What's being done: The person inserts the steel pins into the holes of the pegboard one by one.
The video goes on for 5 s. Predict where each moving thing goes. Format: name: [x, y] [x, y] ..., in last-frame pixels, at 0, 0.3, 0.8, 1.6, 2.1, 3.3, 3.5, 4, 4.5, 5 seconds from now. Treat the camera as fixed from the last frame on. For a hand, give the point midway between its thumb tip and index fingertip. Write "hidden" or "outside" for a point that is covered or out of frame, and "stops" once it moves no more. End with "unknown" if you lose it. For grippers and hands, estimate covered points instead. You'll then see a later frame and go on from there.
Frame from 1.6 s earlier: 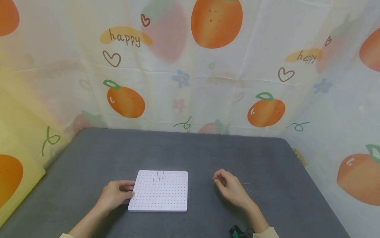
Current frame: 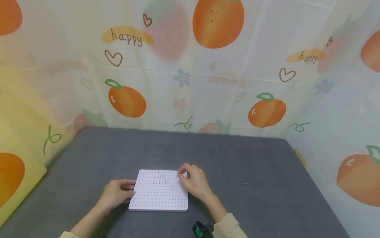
thin steel pin: [178, 177] [174, 176] [171, 177] stops
right hand: [176, 174] [173, 174] [169, 174] [167, 176] [170, 176] [208, 175] [216, 176] [226, 176] [226, 178] [227, 180]

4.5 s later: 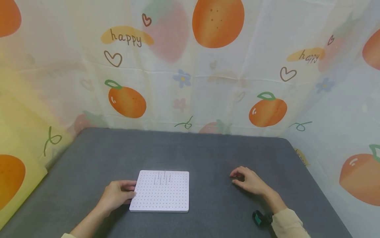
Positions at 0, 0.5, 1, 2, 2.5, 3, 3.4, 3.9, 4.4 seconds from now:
thin steel pin: [232, 180] [232, 181] [232, 181] [228, 179] [225, 176] [216, 174] [208, 174] [197, 174] [187, 177]
right hand: [227, 179] [228, 180] [228, 181] [226, 178] [221, 174] [212, 173] [204, 172] [194, 171] [185, 173]

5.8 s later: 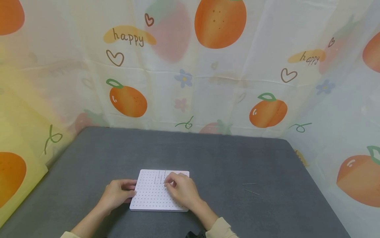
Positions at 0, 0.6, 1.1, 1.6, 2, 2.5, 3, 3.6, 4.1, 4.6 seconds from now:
right hand: [163, 183] [162, 184] [160, 185] [162, 185] [170, 184] [182, 183] [199, 182] [226, 180] [242, 184] [248, 187]

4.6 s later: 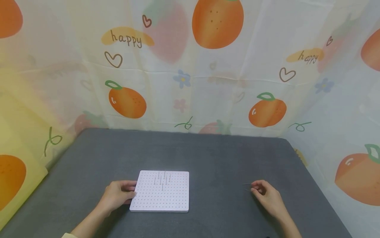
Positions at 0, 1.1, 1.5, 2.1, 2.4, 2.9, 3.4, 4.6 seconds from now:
thin steel pin: [252, 191] [250, 191] [250, 191] [250, 190] [246, 189] [235, 182] [223, 179] [196, 179]
right hand: [247, 186] [246, 190] [247, 191] [246, 190] [243, 188] [233, 183] [221, 179] [194, 176]

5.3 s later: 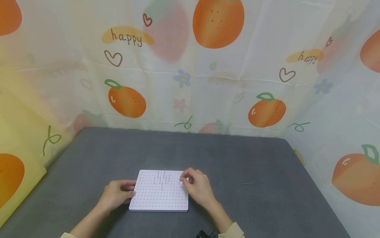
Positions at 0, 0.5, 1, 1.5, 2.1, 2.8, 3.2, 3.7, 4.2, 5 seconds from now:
thin steel pin: [180, 180] [172, 182] [168, 183] stops
right hand: [179, 178] [170, 179] [167, 180] [165, 180] [165, 181] [172, 181] [182, 181] [201, 178] [219, 177] [239, 176]

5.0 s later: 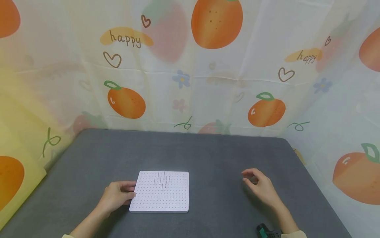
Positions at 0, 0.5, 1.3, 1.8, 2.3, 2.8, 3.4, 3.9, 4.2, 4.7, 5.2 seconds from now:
thin steel pin: [248, 183] [248, 183] [248, 183] [247, 182] [247, 183] [247, 182] [237, 175] [226, 175] [220, 174] [207, 174] [191, 177]
right hand: [239, 176] [244, 177] [243, 182] [244, 183] [244, 183] [244, 181] [234, 176] [223, 175] [216, 173] [204, 172] [189, 175]

